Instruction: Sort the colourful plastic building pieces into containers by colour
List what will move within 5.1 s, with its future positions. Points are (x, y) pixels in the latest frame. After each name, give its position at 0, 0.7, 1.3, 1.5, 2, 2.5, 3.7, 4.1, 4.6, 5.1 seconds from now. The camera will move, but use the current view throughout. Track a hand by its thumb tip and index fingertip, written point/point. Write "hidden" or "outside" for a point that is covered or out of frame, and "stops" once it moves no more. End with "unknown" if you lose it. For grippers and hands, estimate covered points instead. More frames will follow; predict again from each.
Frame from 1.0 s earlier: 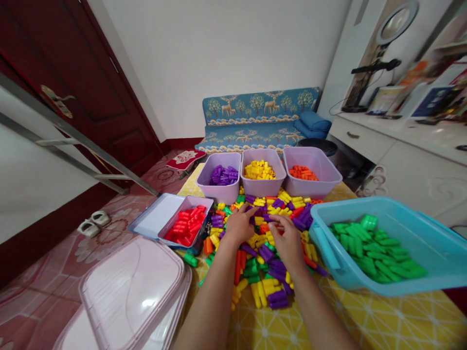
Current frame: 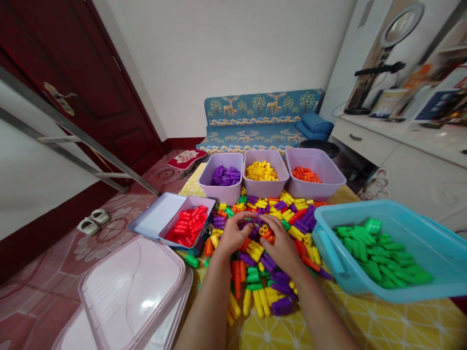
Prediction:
purple building piece: (252, 227) (252, 230) (242, 216) (241, 217) (245, 222) hidden hidden hidden hidden hidden
purple building piece: hidden hidden hidden hidden hidden hidden (252, 230) (249, 218) (229, 180) hidden
left hand: (252, 227)/(257, 218) (264, 243)/(262, 217) (248, 215)/(247, 206) (249, 215)/(244, 205) (259, 223)/(258, 213) unknown
right hand: (266, 238)/(259, 217) (274, 225)/(274, 219) (274, 220)/(273, 214) (269, 223)/(271, 216) (269, 224)/(269, 215) (272, 222)/(270, 218) (265, 226)/(266, 221) (270, 222)/(272, 223) (268, 224)/(269, 224) (266, 225)/(268, 225)

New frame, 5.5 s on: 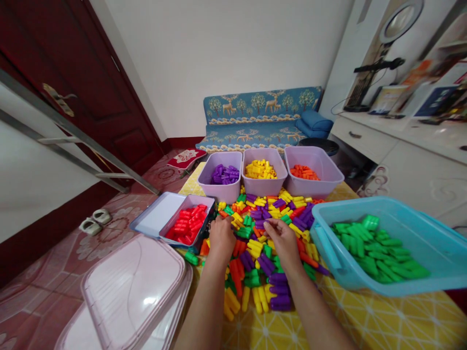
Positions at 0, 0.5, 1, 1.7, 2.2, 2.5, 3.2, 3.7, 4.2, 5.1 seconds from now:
green building piece: hidden hidden (258, 216) (262, 220) (353, 206) hidden hidden hidden hidden hidden
purple building piece: hidden hidden hidden hidden hidden hidden (255, 209) (256, 220) (261, 220) (261, 219)
left hand: (229, 231)/(233, 221) (250, 216)/(248, 212) (254, 216)/(256, 212) (259, 223)/(259, 210) (257, 219)/(259, 213) (263, 233)/(259, 214) (258, 233)/(257, 210) (258, 220)/(261, 217) (260, 221)/(260, 214) (264, 225)/(261, 211)
right hand: (265, 223)/(267, 223) (270, 221)/(269, 220) (265, 224)/(264, 218) (264, 226)/(263, 213) (341, 207)/(328, 198) (273, 222)/(278, 209) (264, 234)/(260, 211) (264, 223)/(265, 221) (262, 226)/(261, 220) (265, 223)/(268, 220)

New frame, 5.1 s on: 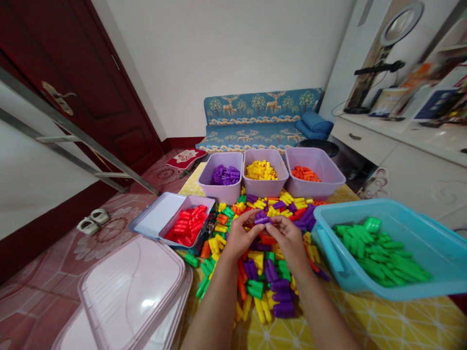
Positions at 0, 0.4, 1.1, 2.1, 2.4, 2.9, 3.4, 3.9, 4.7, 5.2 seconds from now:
purple building piece: (262, 221) (261, 220) (231, 176) hidden hidden hidden hidden hidden hidden hidden
orange building piece: hidden hidden hidden (260, 219) (256, 217) (257, 215) (256, 218) (249, 214) hidden hidden
orange building piece: hidden hidden hidden (265, 233) (266, 225) (271, 219) (271, 219) (272, 227) hidden hidden
left hand: (266, 226)/(262, 212) (262, 223)/(260, 211) (233, 175)/(226, 159) (257, 223)/(258, 218) (253, 219)/(256, 223) (254, 216)/(257, 217) (264, 222)/(262, 216) (254, 217)/(250, 209) (255, 218)/(260, 210) (255, 215)/(254, 226)
right hand: (266, 224)/(270, 222) (268, 222)/(267, 219) (274, 219)/(271, 219) (264, 237)/(263, 231) (271, 225)/(269, 229) (276, 217)/(274, 222) (270, 221)/(270, 217) (273, 227)/(270, 221) stops

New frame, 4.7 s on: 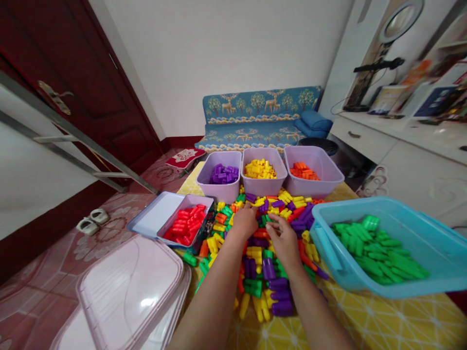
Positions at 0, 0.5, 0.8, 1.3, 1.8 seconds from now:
left hand: (254, 217)/(259, 209) (254, 214)/(252, 225) (247, 213)/(248, 210) (249, 208)/(248, 207) (240, 202)/(239, 203)

